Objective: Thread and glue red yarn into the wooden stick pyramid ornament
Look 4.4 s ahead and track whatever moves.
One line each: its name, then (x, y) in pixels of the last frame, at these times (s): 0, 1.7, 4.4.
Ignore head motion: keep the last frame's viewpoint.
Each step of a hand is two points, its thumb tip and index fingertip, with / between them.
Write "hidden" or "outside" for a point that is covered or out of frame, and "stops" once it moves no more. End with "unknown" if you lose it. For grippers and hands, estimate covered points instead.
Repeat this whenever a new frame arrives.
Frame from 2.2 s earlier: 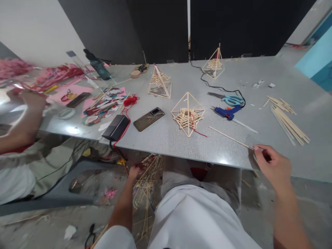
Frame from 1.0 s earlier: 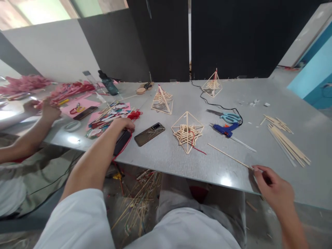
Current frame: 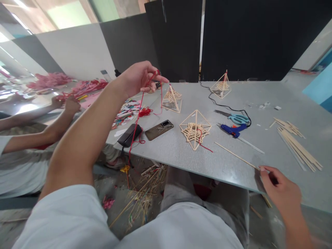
red yarn strand: (141, 108) (222, 160) (229, 200)
light blue scissors: (233, 117) (233, 117) (202, 199)
left hand: (148, 67)/(156, 83) (185, 152)/(176, 157) unknown
right hand: (261, 170)/(261, 170) (323, 175)/(316, 187) (234, 181)/(235, 182)

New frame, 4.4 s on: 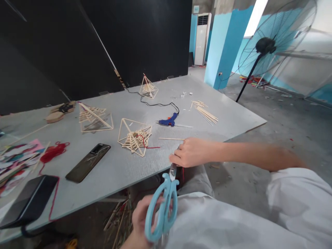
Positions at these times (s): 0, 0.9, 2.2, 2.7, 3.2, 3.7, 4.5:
red yarn strand: (183, 174) (189, 164) (174, 151) (183, 144) (178, 142) (179, 140) (168, 147)
light blue scissors: (168, 192) (175, 180) (168, 168) (166, 160) (165, 155) (164, 152) (146, 143)
right hand: (174, 159)/(177, 158) (188, 145)/(171, 140) (175, 143)/(170, 141) (196, 147)/(193, 142) (199, 142)/(195, 141) (200, 135)/(196, 140) (167, 136)/(161, 136)

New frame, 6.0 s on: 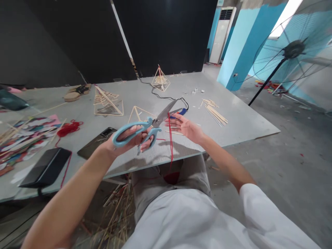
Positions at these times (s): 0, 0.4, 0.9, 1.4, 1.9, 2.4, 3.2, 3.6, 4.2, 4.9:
red yarn strand: (171, 140) (169, 136) (169, 135) (169, 137) (167, 139) (158, 140) (167, 152) (169, 154) (166, 156) (186, 152)
light blue scissors: (150, 126) (147, 122) (149, 122) (149, 122) (149, 123) (152, 125) (147, 137) (155, 152) (152, 153) (155, 146)
left hand: (134, 128)/(150, 139) (132, 121)/(148, 134) (133, 122)/(146, 134) (133, 123)/(147, 134) (136, 124)/(144, 136) (143, 126)/(144, 138) (136, 139)/(146, 150) (149, 161)/(156, 166) (144, 163)/(151, 166) (165, 156)/(165, 153)
right hand: (179, 127)/(170, 117) (170, 118)/(161, 122) (167, 121)/(164, 126) (167, 121)/(164, 126) (174, 115)/(172, 117) (165, 123)/(169, 122) (169, 126)/(167, 135) (169, 140)/(168, 146) (164, 152)/(167, 153) (203, 119)/(198, 125)

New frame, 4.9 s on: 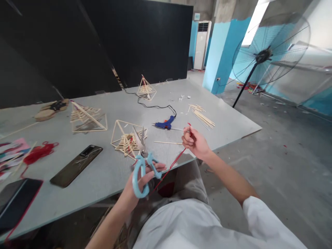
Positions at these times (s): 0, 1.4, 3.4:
red yarn strand: (175, 163) (184, 157) (143, 224)
light blue scissors: (144, 158) (109, 167) (111, 170)
left hand: (153, 170)/(153, 166) (106, 173)/(98, 180) (179, 191)/(178, 187)
right hand: (189, 126)/(185, 133) (187, 132)/(184, 139) (166, 199)/(164, 202)

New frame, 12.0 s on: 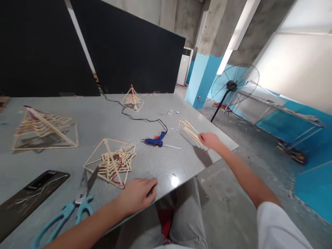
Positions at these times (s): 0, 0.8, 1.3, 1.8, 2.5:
red yarn strand: hidden outside (130, 192) (126, 113) (131, 132)
left hand: (152, 189)/(153, 191) (159, 216)/(165, 213) (141, 193)/(144, 218) (60, 228)/outside (125, 129)/(130, 123)
right hand: (197, 143)/(199, 140) (193, 141)/(191, 139) (120, 166)/(123, 165) (125, 110)/(125, 109) (122, 122)/(122, 120)

